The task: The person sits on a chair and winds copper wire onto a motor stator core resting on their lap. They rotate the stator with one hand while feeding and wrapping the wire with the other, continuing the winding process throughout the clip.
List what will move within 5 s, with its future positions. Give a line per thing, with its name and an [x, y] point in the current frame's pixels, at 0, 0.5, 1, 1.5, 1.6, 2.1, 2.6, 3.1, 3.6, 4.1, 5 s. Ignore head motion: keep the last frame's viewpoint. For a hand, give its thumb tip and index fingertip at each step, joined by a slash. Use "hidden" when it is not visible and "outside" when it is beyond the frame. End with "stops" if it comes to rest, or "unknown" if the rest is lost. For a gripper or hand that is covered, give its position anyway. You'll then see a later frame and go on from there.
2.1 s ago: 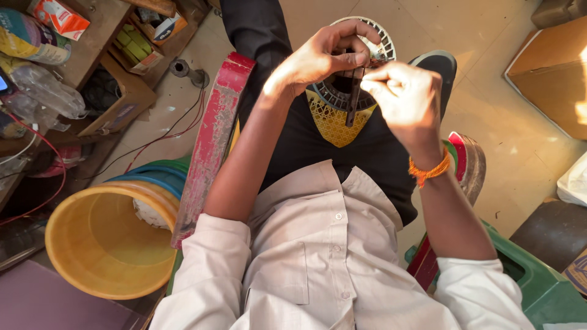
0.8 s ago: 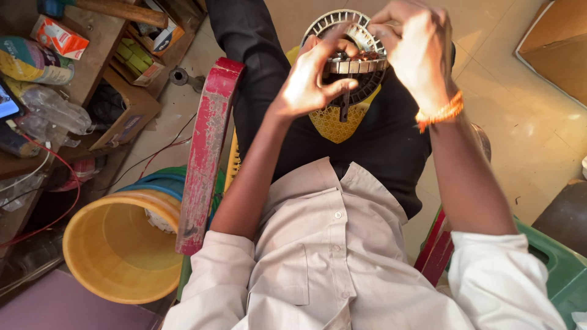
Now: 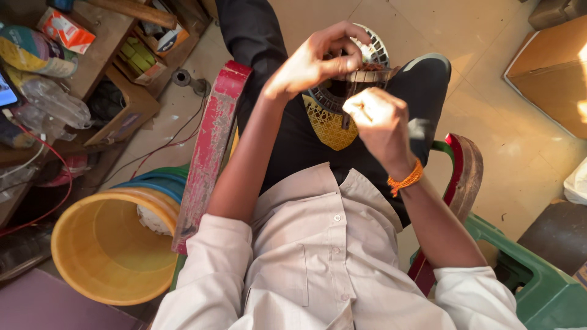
thin copper wire: [349, 95] [377, 85] [362, 49] [355, 76] [354, 83] [363, 113] [372, 59] [356, 62] [349, 96] [378, 91] [356, 56]
left hand: [360, 66]/[369, 44] [355, 89]/[361, 66] [357, 92]/[356, 63] [357, 65]/[366, 52] [361, 64]/[368, 54] [357, 90]/[363, 64] [353, 87]/[358, 65] [355, 65]/[357, 10] [353, 61]/[358, 46] [356, 86]/[361, 64] [358, 60]/[356, 5]
right hand: [350, 103]/[357, 106] [387, 86]/[390, 89] [372, 40]/[375, 42] [362, 82]/[366, 79] [359, 88]/[363, 88] [373, 113]/[380, 115] [382, 49]/[381, 48] [362, 52]/[369, 47] [350, 107]/[354, 107] [393, 97]/[395, 100] [363, 44]/[368, 42]

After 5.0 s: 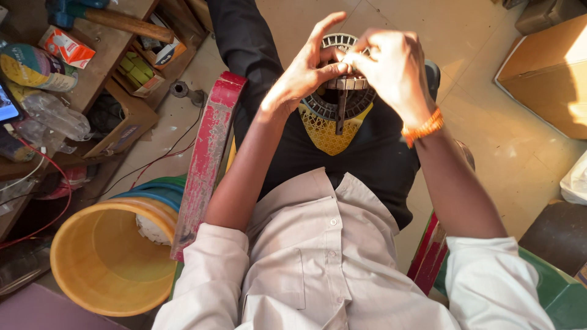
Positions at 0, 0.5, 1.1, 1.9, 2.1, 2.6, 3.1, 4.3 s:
thin copper wire: [347, 64] [339, 99] [371, 87] [347, 75] [339, 90] [354, 116] [361, 70] [347, 117]
left hand: [348, 67]/[344, 16] [348, 72]/[352, 63] [346, 91]/[343, 72] [347, 70]/[351, 28] [344, 74]/[355, 47] [348, 92]/[345, 69] [343, 92]/[342, 73] [346, 95]/[345, 55]
right hand: [353, 53]/[357, 51] [344, 107]/[348, 109] [381, 87]/[385, 92] [354, 68]/[358, 64] [346, 96]/[350, 96] [364, 119]/[368, 120] [371, 65]/[375, 68] [350, 122]/[352, 123]

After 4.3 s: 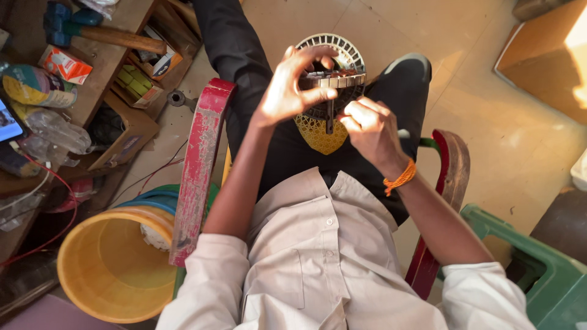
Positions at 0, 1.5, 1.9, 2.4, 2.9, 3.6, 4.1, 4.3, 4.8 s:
metal stator core with shaft: [334, 82] [330, 86] [335, 84] [337, 81] [339, 88] [337, 94] [334, 104] [338, 93] [339, 83]
thin copper wire: [338, 116] [332, 84] [325, 96] [336, 105] [335, 107] [334, 118] [327, 132] [341, 129] [359, 100]
left hand: [336, 94]/[331, 54] [338, 75]/[346, 40] [329, 74]/[340, 57] [342, 101]/[339, 69] [336, 75]/[330, 72] [334, 89]/[328, 86] [329, 90]/[326, 89] [334, 84]/[331, 78] [340, 95]/[340, 72]
right hand: [343, 120]/[344, 121] [337, 80]/[340, 76] [329, 102]/[330, 103] [341, 105]/[344, 102] [337, 109]/[342, 112] [337, 120]/[333, 118] [328, 135]/[329, 134] [344, 130]/[342, 129] [377, 106]/[379, 107]

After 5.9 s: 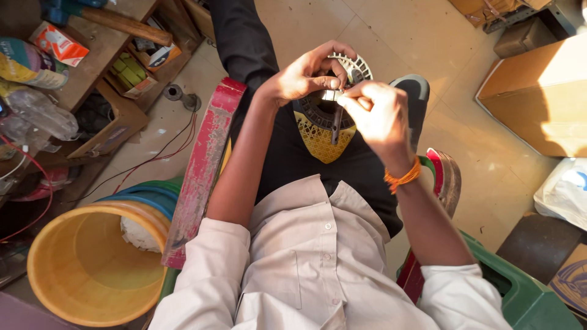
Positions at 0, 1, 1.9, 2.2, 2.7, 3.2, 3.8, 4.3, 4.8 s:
thin copper wire: [338, 93] [360, 113] [363, 68] [345, 69] [336, 97] [343, 128] [357, 82] [343, 73] [334, 107]
left hand: [338, 89]/[356, 57] [342, 104]/[349, 83] [339, 105]/[346, 80] [351, 84]/[343, 41] [338, 93]/[352, 69] [344, 114]/[348, 70] [338, 106]/[343, 85] [346, 84]/[340, 32] [340, 90]/[357, 66]
right hand: [343, 98]/[350, 96] [371, 121]/[372, 121] [371, 61]/[373, 61] [349, 60]/[356, 60] [343, 98]/[348, 98] [349, 132]/[349, 133] [368, 80]/[370, 83] [346, 65]/[351, 62] [334, 115]/[341, 118]

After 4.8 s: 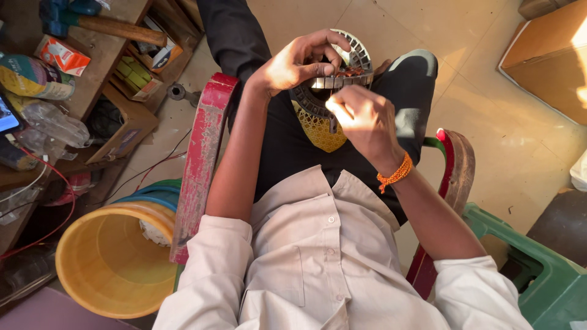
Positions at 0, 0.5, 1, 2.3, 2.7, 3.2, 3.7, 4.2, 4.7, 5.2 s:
thin copper wire: [331, 93] [356, 97] [348, 71] [337, 116] [366, 91] [350, 69] [339, 53] [328, 71] [330, 100] [367, 84]
left hand: [337, 74]/[353, 46] [339, 90]/[343, 66] [339, 91]/[341, 68] [343, 97]/[342, 54] [343, 89]/[342, 65] [342, 90]/[339, 69] [333, 91]/[331, 66] [336, 73]/[340, 14] [328, 71]/[337, 46] [341, 87]/[338, 66]
right hand: [332, 101]/[339, 104] [369, 104]/[371, 102] [359, 70]/[363, 69] [339, 119]/[346, 121] [375, 93]/[380, 95] [360, 69]/[366, 68] [341, 43]/[347, 40] [332, 67]/[339, 64] [334, 107]/[339, 109] [378, 85]/[384, 90]

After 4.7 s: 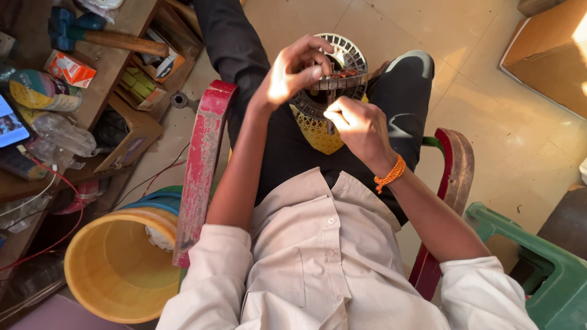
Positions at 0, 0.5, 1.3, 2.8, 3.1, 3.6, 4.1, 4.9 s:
thin copper wire: [327, 104] [362, 86] [341, 53] [346, 60] [334, 56] [329, 89] [336, 106] [353, 76]
left hand: [324, 75]/[332, 50] [338, 90]/[333, 70] [346, 68]/[334, 8] [333, 92]/[332, 68] [342, 66]/[323, 19] [335, 73]/[341, 22] [337, 99]/[339, 62] [335, 89]/[333, 68]
right hand: [331, 110]/[337, 112] [373, 87]/[379, 92] [340, 41]/[347, 39] [349, 50]/[355, 51] [336, 45]/[344, 41] [330, 93]/[338, 92] [341, 105]/[345, 106] [362, 78]/[363, 76]

